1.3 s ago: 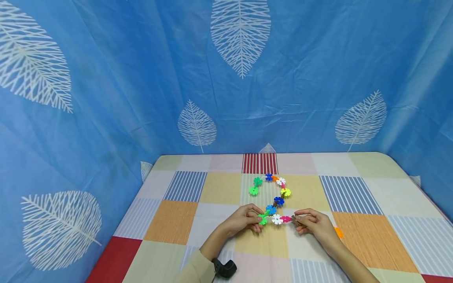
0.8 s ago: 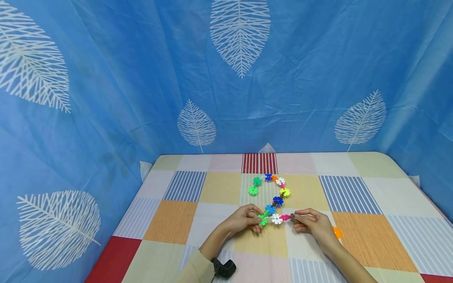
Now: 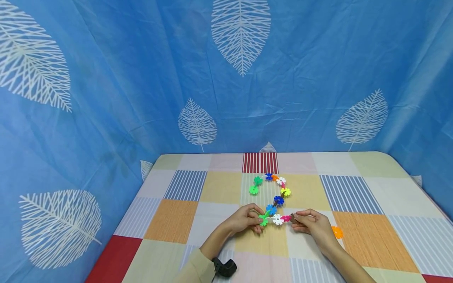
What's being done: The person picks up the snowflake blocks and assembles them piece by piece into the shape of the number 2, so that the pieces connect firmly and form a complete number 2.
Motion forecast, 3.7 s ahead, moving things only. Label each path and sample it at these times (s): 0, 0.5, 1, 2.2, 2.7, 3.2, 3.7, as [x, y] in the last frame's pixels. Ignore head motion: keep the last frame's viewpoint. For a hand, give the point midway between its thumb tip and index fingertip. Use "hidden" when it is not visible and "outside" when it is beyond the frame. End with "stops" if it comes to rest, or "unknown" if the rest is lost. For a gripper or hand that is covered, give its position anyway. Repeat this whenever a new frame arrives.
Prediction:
orange snowflake block: [338, 233] [338, 233] [338, 233] [301, 219] [301, 219] [302, 220] hidden
right hand: [297, 216] [298, 216] [335, 220] [303, 220] stops

